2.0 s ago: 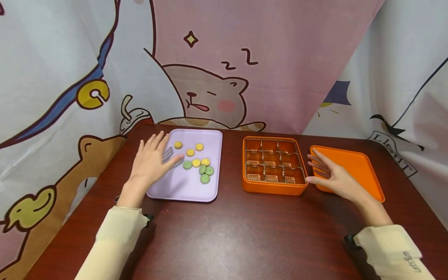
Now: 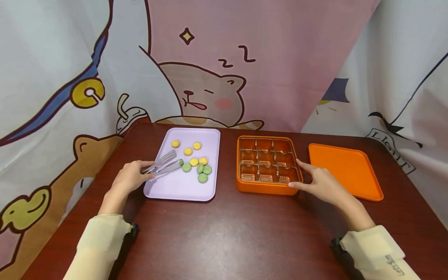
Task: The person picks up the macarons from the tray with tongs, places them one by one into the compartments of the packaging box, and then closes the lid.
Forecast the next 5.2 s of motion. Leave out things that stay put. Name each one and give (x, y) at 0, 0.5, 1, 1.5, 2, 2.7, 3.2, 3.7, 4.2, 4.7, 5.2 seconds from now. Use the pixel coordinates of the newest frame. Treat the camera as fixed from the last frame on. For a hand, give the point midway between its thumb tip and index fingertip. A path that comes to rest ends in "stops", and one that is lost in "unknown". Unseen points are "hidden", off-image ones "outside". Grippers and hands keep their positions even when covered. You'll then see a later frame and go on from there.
metal tongs: (154, 169) (152, 169) (153, 164) (155, 167) (159, 168) (164, 167) (170, 161) (182, 158) (205, 160) (228, 163) (244, 166)
orange compartment box: (268, 164) (263, 168) (262, 166) stops
green macaron: (186, 167) (186, 167) (186, 167) (186, 167) (188, 164) hidden hidden hidden (232, 163) (257, 168) (276, 170)
left hand: (159, 170) (158, 170) (158, 169) (161, 172) (165, 175) (168, 173) (174, 168) (187, 166) (211, 168) (235, 170) (254, 172)
right hand: (298, 172) (294, 176) (292, 175) stops

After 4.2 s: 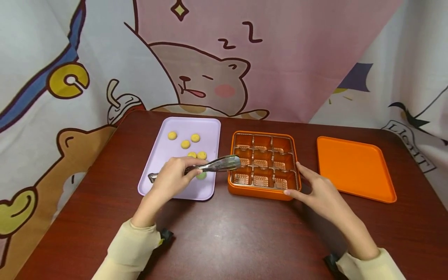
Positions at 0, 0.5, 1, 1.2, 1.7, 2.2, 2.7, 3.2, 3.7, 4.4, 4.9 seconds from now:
metal tongs: (200, 168) (227, 171) (247, 175) (249, 178) (249, 178) (250, 177) (250, 177) (221, 172) (178, 181) (172, 188) (171, 191)
green macaron: (233, 163) (260, 168) (281, 170) (282, 172) (283, 176) (281, 184) stops
left hand: (210, 168) (236, 171) (257, 173) (260, 175) (260, 175) (261, 175) (261, 175) (231, 173) (191, 180) (180, 187) (181, 189)

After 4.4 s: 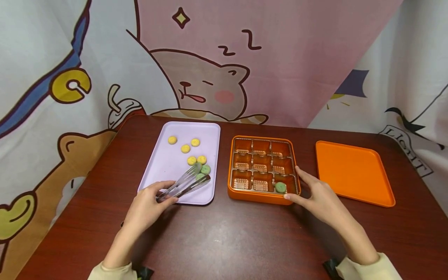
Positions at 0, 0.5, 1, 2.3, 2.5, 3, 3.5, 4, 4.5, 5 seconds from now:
metal tongs: (172, 191) (171, 195) (171, 195) (182, 184) (185, 184) (192, 181) (199, 181) (208, 181) (218, 182) (224, 183)
green macaron: (201, 178) (201, 178) (203, 182) (214, 172) (217, 172) (226, 170) (233, 171) (243, 173) (254, 176) (259, 178)
left hand: (180, 191) (180, 193) (181, 193) (192, 184) (195, 183) (201, 182) (209, 181) (218, 181) (228, 183) (234, 183)

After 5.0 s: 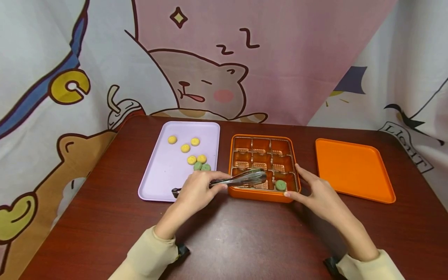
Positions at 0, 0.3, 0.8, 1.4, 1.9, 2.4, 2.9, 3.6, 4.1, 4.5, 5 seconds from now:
metal tongs: (224, 182) (224, 182) (222, 180) (207, 173) (191, 172) (180, 171) (175, 173) (172, 177) (170, 179) (169, 180) (164, 181)
green macaron: (259, 177) (259, 177) (262, 186) stops
left hand: (234, 182) (235, 182) (232, 180) (216, 174) (202, 171) (190, 170) (184, 171) (180, 176) (178, 180) (177, 181) (173, 181)

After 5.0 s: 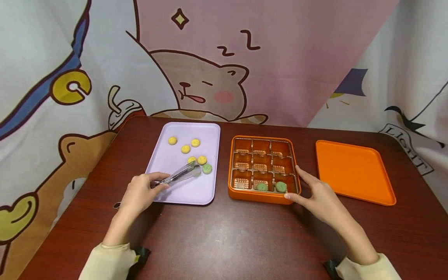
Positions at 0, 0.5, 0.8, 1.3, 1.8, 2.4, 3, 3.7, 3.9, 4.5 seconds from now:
metal tongs: (165, 182) (165, 184) (165, 182) (165, 182) (167, 184) (165, 183) (176, 179) (194, 181) (200, 181) (209, 182)
green macaron: (196, 171) (194, 170) (194, 170) (194, 170) (194, 170) (194, 171) (206, 166) (226, 168) (232, 169) (240, 185)
left hand: (173, 181) (175, 185) (175, 182) (175, 182) (175, 185) (173, 184) (185, 179) (204, 181) (210, 181) (218, 182)

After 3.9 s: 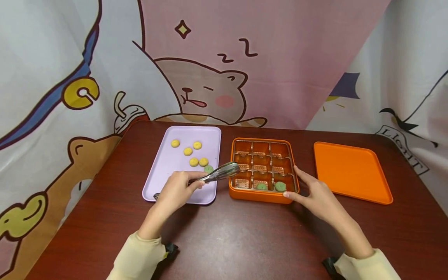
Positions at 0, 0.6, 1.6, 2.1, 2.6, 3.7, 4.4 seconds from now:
metal tongs: (202, 180) (210, 181) (196, 174) (188, 171) (184, 174) (183, 180) (184, 176)
green macaron: (232, 169) (240, 185) stops
left hand: (211, 180) (219, 181) (207, 172) (200, 170) (195, 173) (190, 181) (192, 176)

